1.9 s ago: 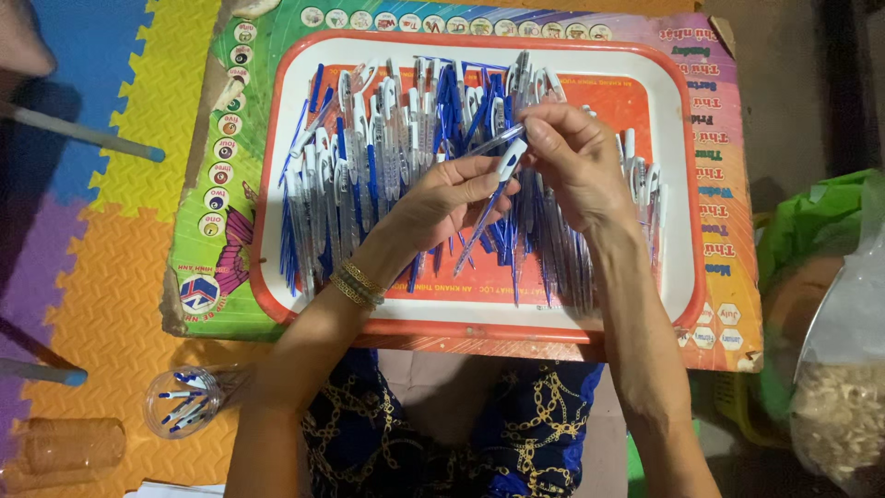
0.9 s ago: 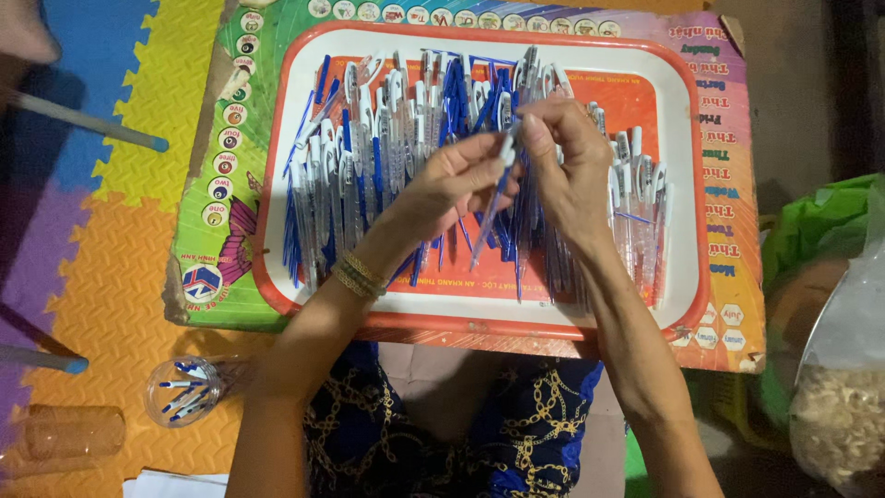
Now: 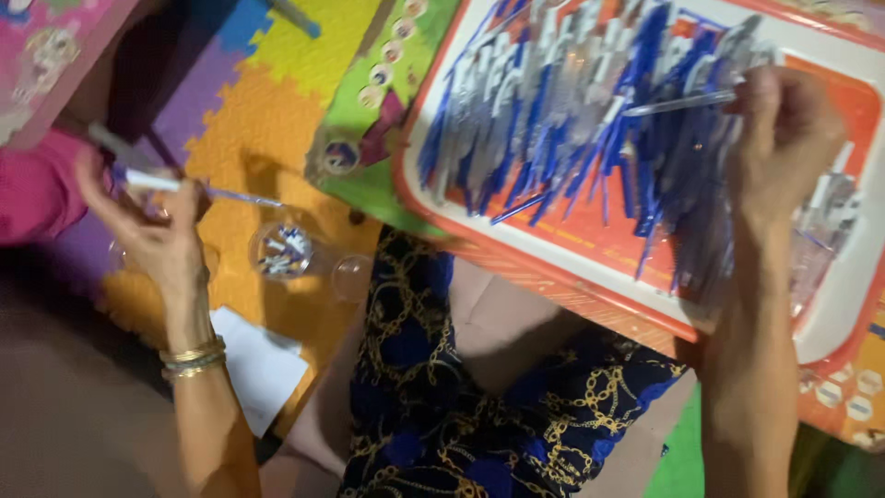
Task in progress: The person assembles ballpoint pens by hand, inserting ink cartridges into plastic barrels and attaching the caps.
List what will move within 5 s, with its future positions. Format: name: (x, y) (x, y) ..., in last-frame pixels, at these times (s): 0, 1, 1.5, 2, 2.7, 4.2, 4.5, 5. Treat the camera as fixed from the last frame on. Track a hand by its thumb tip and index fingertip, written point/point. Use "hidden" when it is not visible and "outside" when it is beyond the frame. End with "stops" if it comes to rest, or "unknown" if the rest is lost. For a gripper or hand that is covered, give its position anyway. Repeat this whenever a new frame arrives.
clear pen barrel with white clip: (691, 102) (594, 113) stops
thin blue ink refill: hidden hidden hidden hidden (567, 118) (568, 134) (554, 156) (554, 157)
left hand: (192, 178)/(89, 151) (449, 206)/(454, 200) (495, 201)/(494, 203) (506, 210)/(509, 186) (450, 224)/(442, 227) (470, 214)/(463, 207) (497, 209)/(504, 210) (498, 205)/(506, 207)
right hand: (767, 71)/(745, 83) (522, 190)/(521, 182) (534, 205)/(526, 179) (553, 184)/(547, 158) (554, 168)/(553, 156) (547, 160)/(542, 157) (535, 172)/(538, 163) (532, 174)/(537, 167)

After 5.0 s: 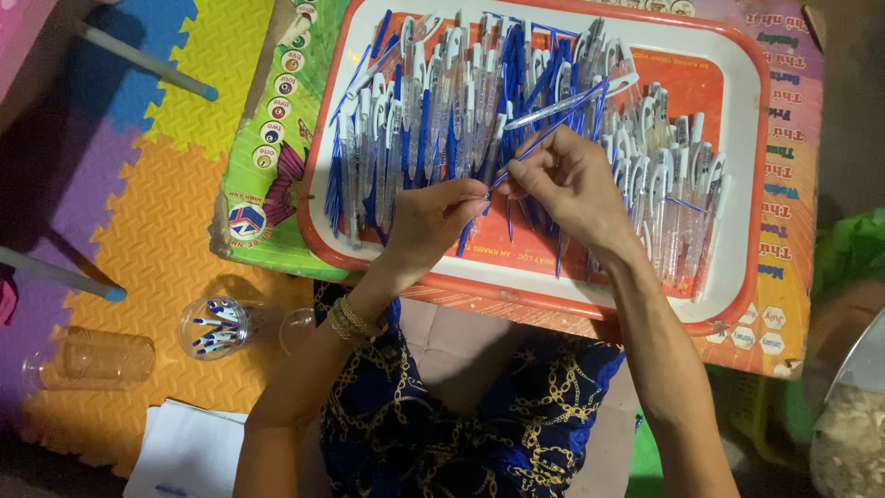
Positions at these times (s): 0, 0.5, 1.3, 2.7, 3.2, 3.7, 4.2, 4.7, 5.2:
thin blue ink refill: (532, 148) (540, 152) (555, 140) (713, 96) (712, 89) (652, 103) hidden hidden hidden
clear pen barrel with white clip: hidden hidden hidden (528, 179) (538, 174) (543, 171) (525, 125) (539, 130) (535, 143)
left hand: (479, 199)/(487, 200) (486, 200)/(490, 202) (468, 104)/(463, 94) (549, 176)/(570, 155) (551, 167)/(575, 151) (560, 173)/(581, 145) (530, 123)/(536, 96) (549, 147)/(554, 110) (539, 131)/(556, 107)
right hand: (511, 166)/(515, 159) (534, 140)/(519, 151) (532, 146)/(526, 146) (655, 102)/(644, 118) (653, 97)/(646, 112) (614, 120)/(622, 88) (545, 200)/(541, 198) (547, 216)/(546, 204) (614, 196)/(618, 180)

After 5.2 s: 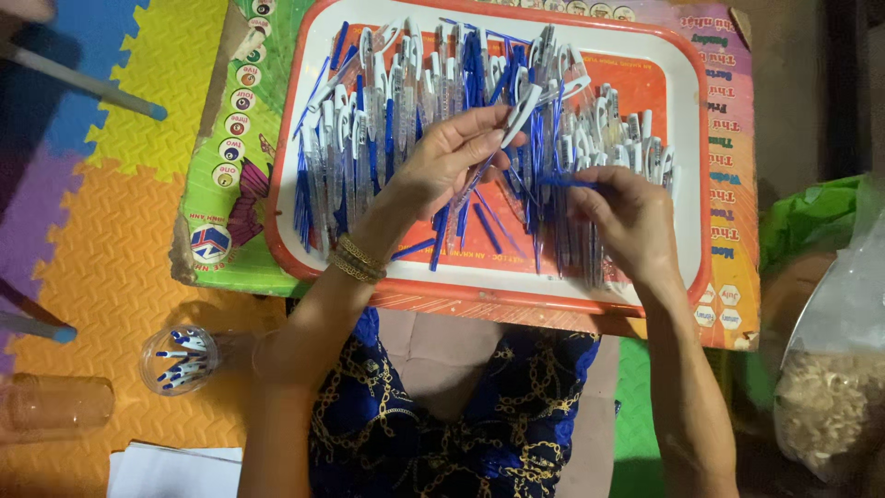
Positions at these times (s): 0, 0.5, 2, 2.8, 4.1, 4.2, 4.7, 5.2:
clear pen barrel with white clip: (498, 145) (494, 161) (501, 174) (501, 176) (504, 177) (504, 176) (516, 157) (513, 145)
short blue pen plunger: (561, 180) (537, 167) (597, 97) (586, 100) (588, 102) (589, 102) (596, 78) (579, 57)
left hand: (500, 134)/(515, 111) (518, 167)/(528, 141) (508, 155)/(534, 158) (511, 155)/(534, 160) (514, 160)/(536, 164) (514, 159)/(535, 164) (521, 133)/(540, 143) (522, 118)/(544, 117)
right hand: (576, 192)/(578, 177) (542, 184)/(547, 172) (612, 77)/(613, 69) (593, 87)/(592, 73) (610, 77)/(594, 75) (614, 80)/(595, 82) (607, 63)/(604, 43) (580, 53)/(593, 29)

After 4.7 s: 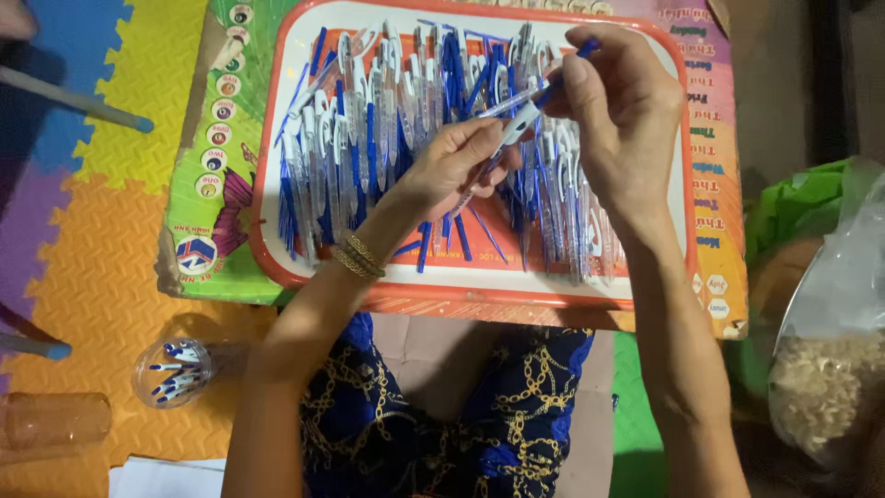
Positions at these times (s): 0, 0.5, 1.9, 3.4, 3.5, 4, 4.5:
clear pen barrel with white clip: (495, 156) (493, 144) (493, 164) (133, 386) (131, 398) (174, 370) hidden
short blue pen plunger: (564, 75) (549, 54) hidden hidden hidden hidden hidden
left hand: (499, 132)/(519, 141) (500, 117)/(522, 115) (504, 131)/(526, 124) (134, 378)/(118, 394) (136, 385)/(126, 406) (161, 379)/(136, 386) (203, 299)/(198, 282)
right hand: (573, 59)/(570, 40) (550, 51)/(560, 26) (529, 82)/(509, 75) (524, 122)/(517, 123) (494, 152)/(495, 147) (483, 234)/(487, 224) (521, 223)/(516, 214)

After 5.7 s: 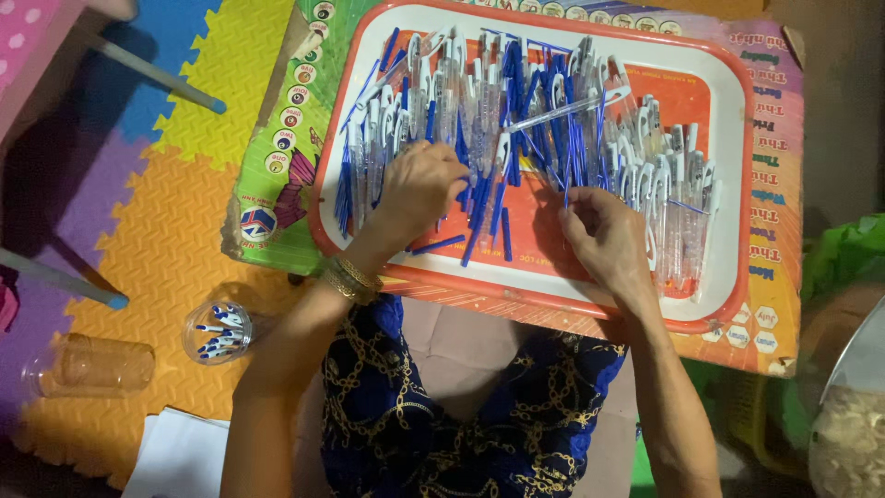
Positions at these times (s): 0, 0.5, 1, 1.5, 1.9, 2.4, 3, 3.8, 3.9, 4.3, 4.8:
thin blue ink refill: (570, 169) (569, 168) (568, 169) (569, 165) (577, 182) (576, 187) (580, 190) (585, 189) (585, 189) (586, 190) (580, 195)
left hand: (464, 184)/(464, 174) (451, 173)/(456, 169) (442, 166)/(445, 175) (437, 168)/(443, 179) (463, 178)/(469, 179) (485, 188)/(493, 186) (499, 188)/(510, 191) (498, 188)/(507, 183) (502, 189)/(512, 185) (503, 188)/(513, 181) (520, 198)/(524, 190)
right hand: (567, 217)/(566, 203) (566, 218)/(563, 205) (564, 219)/(564, 206) (568, 212)/(566, 202) (546, 184)/(553, 179) (552, 184)/(564, 181) (555, 185)/(565, 183) (565, 183)/(577, 183) (559, 184)/(573, 182) (563, 185)/(575, 184) (546, 189)/(547, 190)

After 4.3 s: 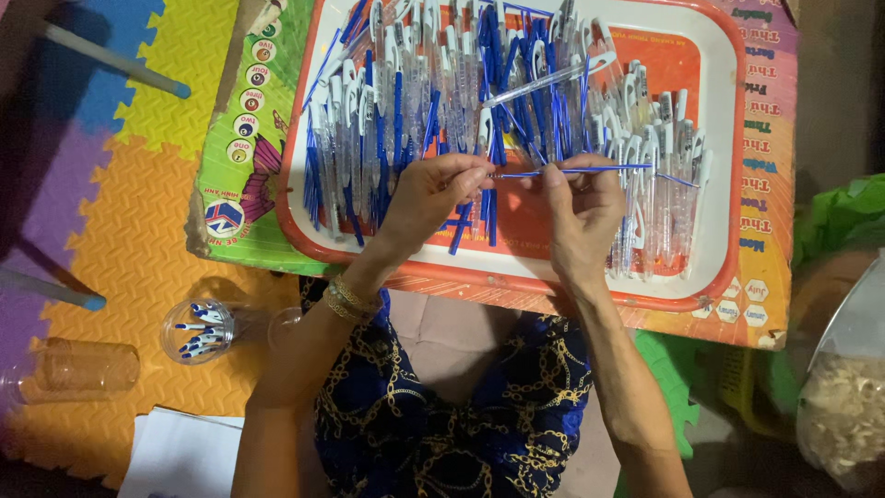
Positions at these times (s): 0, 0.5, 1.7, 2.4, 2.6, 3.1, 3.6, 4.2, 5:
thin blue ink refill: (571, 170) (564, 176) (653, 123) (679, 125) (692, 108) (717, 87) (599, 107) hidden hidden
clear pen barrel with white clip: (481, 149) (481, 149) (518, 171) (530, 172) (537, 168) (542, 164) (530, 161) (505, 132) (521, 144)
short blue pen plunger: (492, 220) (492, 220) (492, 220) (492, 220) (492, 220) (492, 220) (492, 220) (538, 196) (601, 163)
left hand: (484, 171)/(494, 163) (501, 182)/(506, 172) (528, 168)/(520, 139) (550, 165)/(568, 148) (555, 161)/(576, 145) (569, 156)/(599, 125) (561, 150)/(596, 103) (534, 112)/(559, 61) (541, 124)/(566, 88)
right hand: (547, 166)/(558, 164) (528, 171)/(530, 171) (606, 124)/(613, 120) (632, 128)/(644, 121) (638, 120)/(649, 109) (656, 99)/(666, 97) (654, 80)/(669, 46) (493, 235)/(510, 224) (599, 165)/(589, 158)

